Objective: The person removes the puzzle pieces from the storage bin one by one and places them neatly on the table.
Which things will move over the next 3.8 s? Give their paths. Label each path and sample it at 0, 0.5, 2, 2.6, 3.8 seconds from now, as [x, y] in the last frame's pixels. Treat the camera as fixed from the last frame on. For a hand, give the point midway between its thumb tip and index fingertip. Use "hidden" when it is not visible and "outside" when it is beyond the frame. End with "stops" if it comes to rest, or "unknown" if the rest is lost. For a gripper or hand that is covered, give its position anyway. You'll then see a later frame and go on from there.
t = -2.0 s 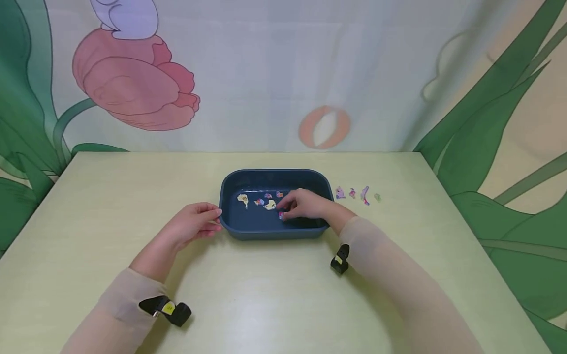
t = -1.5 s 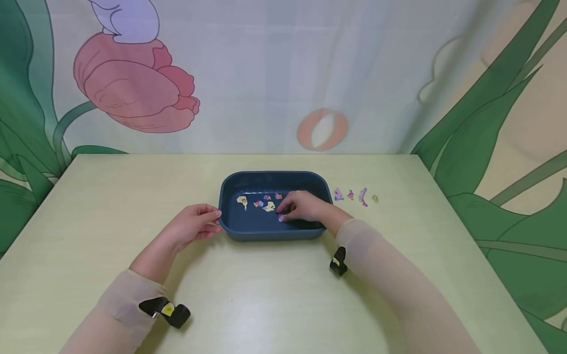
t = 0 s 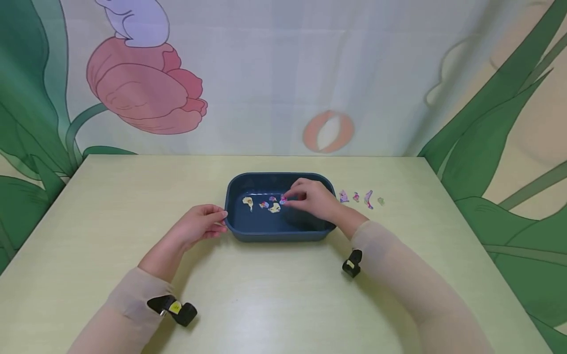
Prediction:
small purple and blue puzzle piece: [283, 202] [298, 198] [377, 195] [394, 197] [396, 203]
right hand: [285, 200] [300, 197] [370, 194] [386, 196] [371, 185]

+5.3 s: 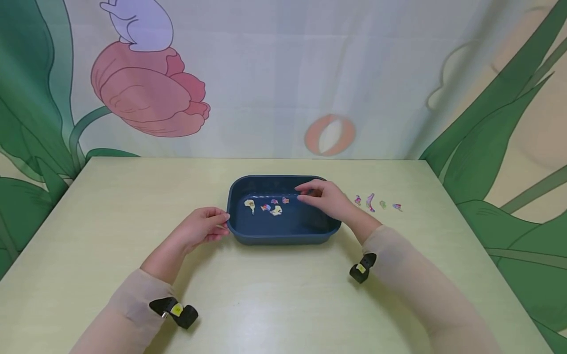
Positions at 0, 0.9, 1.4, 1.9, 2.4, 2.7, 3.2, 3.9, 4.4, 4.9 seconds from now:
cream white puzzle piece: [276, 210] [277, 214] [278, 218] [281, 205] [317, 199] [336, 198] [352, 210] [349, 220] stops
right hand: [296, 193] [279, 213] [280, 214] [283, 204] [317, 198] [333, 198] [348, 208] [346, 216] [343, 194] [306, 190]

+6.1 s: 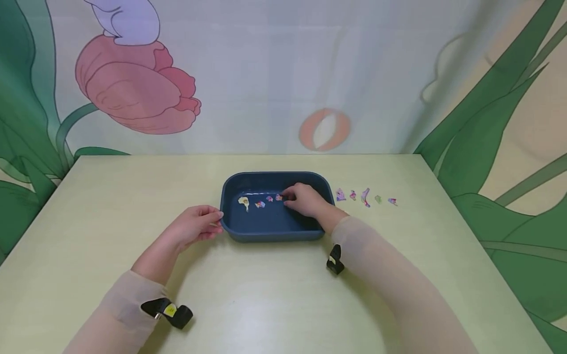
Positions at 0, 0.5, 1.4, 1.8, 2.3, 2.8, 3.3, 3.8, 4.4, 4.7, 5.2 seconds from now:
small pink puzzle piece: [279, 198] [276, 202] [276, 208] [275, 198] [301, 195] [329, 196] [353, 199] [359, 213] stops
right hand: [283, 199] [279, 201] [276, 206] [278, 198] [300, 196] [326, 197] [348, 199] [352, 210] [351, 203] [341, 192] [310, 189]

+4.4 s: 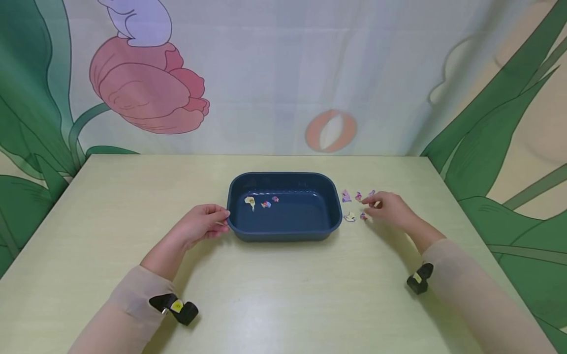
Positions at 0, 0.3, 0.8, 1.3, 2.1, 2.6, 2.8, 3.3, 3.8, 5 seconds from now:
small purple puzzle piece: [276, 199] [276, 199] [276, 199] [276, 199] [275, 199] [280, 208] [280, 208] [278, 201] [305, 196] [357, 209]
right hand: [357, 205] [346, 193] [315, 190] [290, 190] [279, 200] [280, 206] [280, 207] [279, 201] [303, 198] [352, 209]

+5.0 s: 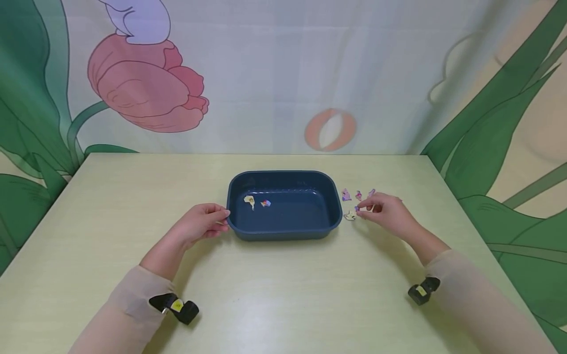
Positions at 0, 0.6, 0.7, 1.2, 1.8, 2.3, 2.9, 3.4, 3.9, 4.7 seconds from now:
small purple puzzle piece: [357, 208] [371, 212] stops
right hand: [352, 208] [365, 212] [366, 212] [368, 213] [365, 206] [344, 190] [300, 188] [280, 190] [272, 198] [272, 206]

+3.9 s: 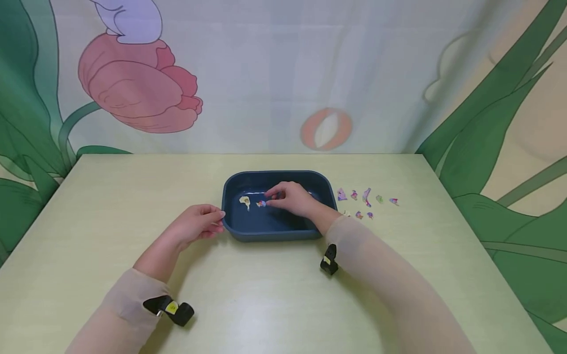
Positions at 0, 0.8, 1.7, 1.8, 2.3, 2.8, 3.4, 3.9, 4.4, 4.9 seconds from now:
pink and blue puzzle piece: [261, 204] [263, 207] [263, 213] [263, 214] [263, 210] [269, 201] [317, 199] [349, 204] [364, 210] [375, 212]
right hand: [268, 198] [267, 206] [267, 212] [267, 212] [267, 209] [273, 202] [317, 201] [346, 205] [360, 209] [370, 211]

